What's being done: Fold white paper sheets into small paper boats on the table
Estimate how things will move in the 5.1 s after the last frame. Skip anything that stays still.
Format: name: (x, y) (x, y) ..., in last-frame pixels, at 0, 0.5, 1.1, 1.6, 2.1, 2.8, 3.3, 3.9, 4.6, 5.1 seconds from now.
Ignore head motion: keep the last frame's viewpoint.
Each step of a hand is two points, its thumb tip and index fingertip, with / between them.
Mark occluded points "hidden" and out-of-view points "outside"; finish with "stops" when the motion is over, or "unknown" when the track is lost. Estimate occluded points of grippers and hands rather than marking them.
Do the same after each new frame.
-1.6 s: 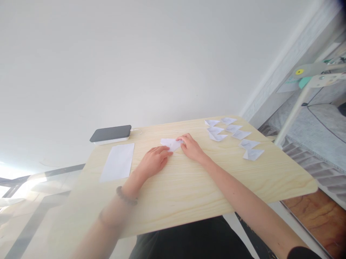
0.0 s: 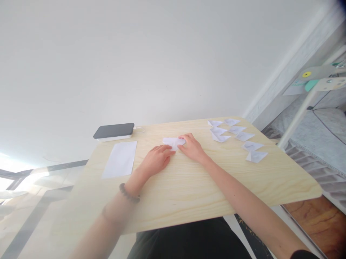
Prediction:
left hand: (169, 157)/(175, 154) (169, 156)/(175, 154) (169, 156)/(175, 154) (169, 156)/(176, 154) (168, 143)/(168, 134) stops
right hand: (180, 146)/(179, 138) (183, 145)/(179, 137) (183, 144)/(179, 138) (180, 146)/(178, 141) (177, 144)/(177, 136) (175, 140)/(172, 133) stops

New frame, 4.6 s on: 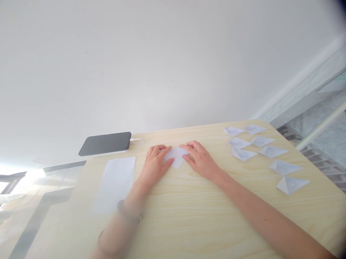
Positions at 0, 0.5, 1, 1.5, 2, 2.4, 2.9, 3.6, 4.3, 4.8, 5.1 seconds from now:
partly folded white paper boat: (177, 155) (176, 157) (176, 156) (176, 158) (177, 158) (177, 158) (177, 158) (176, 157) (176, 158) (177, 161) (178, 165)
left hand: (172, 160)/(172, 148) (172, 161)/(171, 150) (171, 160)/(169, 149) (172, 160)/(172, 155) (172, 162)/(173, 159) (170, 161)/(176, 156) (170, 162)/(175, 158) (169, 163)/(175, 157) (169, 161)/(173, 156) (170, 163)/(171, 160) (172, 163)/(172, 163)
right hand: (186, 156)/(180, 147) (186, 156)/(179, 150) (186, 156)/(181, 149) (186, 157)/(179, 155) (187, 161)/(180, 160) (186, 162)/(181, 159) (186, 162)/(182, 159) (186, 161)/(181, 157) (187, 160)/(186, 156) (188, 162)/(187, 160) (186, 164)/(183, 154)

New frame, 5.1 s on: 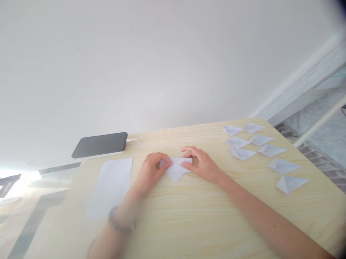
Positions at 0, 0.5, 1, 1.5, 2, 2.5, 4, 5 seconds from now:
partly folded white paper boat: (176, 166) (176, 164) (176, 163) (177, 166) (180, 164) (184, 163) (178, 164) (181, 161)
left hand: (170, 163)/(170, 164) (174, 164)/(170, 159) (174, 163)/(169, 158) (176, 166)/(171, 159) (173, 165)/(168, 161) (172, 168)/(174, 161) (171, 161)/(171, 159) (170, 165)/(174, 157)
right hand: (184, 164)/(181, 154) (181, 166)/(180, 159) (181, 166)/(185, 168) (182, 166)/(184, 168) (185, 165)/(188, 168) (190, 162)/(194, 166) (197, 167)/(183, 160) (193, 154)/(189, 155)

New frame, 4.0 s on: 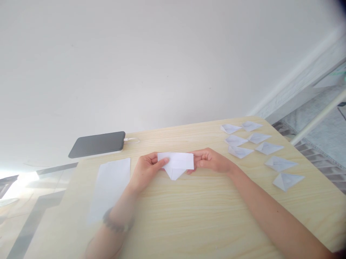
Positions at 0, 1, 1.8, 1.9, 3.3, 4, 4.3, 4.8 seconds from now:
partly folded white paper boat: (176, 163) (179, 160) (175, 155) (175, 155) stops
right hand: (195, 166)/(181, 158) (191, 153)/(188, 154) (188, 160)/(183, 155) (188, 159)/(183, 157) (185, 155)/(180, 154) (184, 156)/(182, 149) (173, 163)/(178, 144) (183, 159)/(183, 141)

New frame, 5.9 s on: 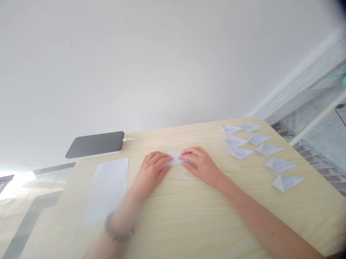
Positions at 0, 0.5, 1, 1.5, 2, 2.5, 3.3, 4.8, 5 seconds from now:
partly folded white paper boat: (174, 159) (176, 160) (175, 166) (175, 168) (175, 166) (178, 163) (176, 167) (174, 160) (174, 159)
left hand: (169, 167)/(174, 160) (170, 169)/(174, 165) (172, 170)/(174, 170) (171, 172)/(175, 172) (168, 170)/(171, 171) (166, 169)/(168, 169) (172, 171)/(176, 171) (170, 170)/(174, 170) (171, 169)/(174, 163)
right hand: (185, 163)/(179, 159) (184, 165)/(178, 163) (182, 170)/(176, 169) (181, 172)/(176, 172) (186, 166)/(182, 167) (193, 161)/(189, 161) (182, 171)/(180, 171) (189, 159)/(191, 155) (188, 160)/(189, 155)

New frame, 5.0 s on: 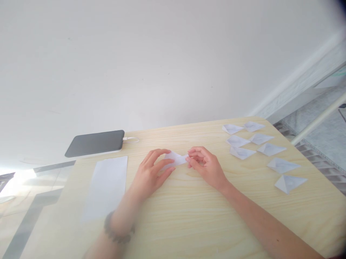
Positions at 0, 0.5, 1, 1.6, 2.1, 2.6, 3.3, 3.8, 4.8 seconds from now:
partly folded white paper boat: (175, 159) (175, 165) (177, 165) (178, 159) (172, 166) (178, 163) (177, 157) (177, 157) (170, 170)
right hand: (189, 160)/(190, 154) (187, 165)/(184, 164) (188, 164)/(185, 164) (191, 159)/(188, 154) (188, 164)/(182, 157) (187, 165)/(185, 166) (191, 159)/(186, 158) (191, 159)/(188, 157) (188, 169)/(183, 166)

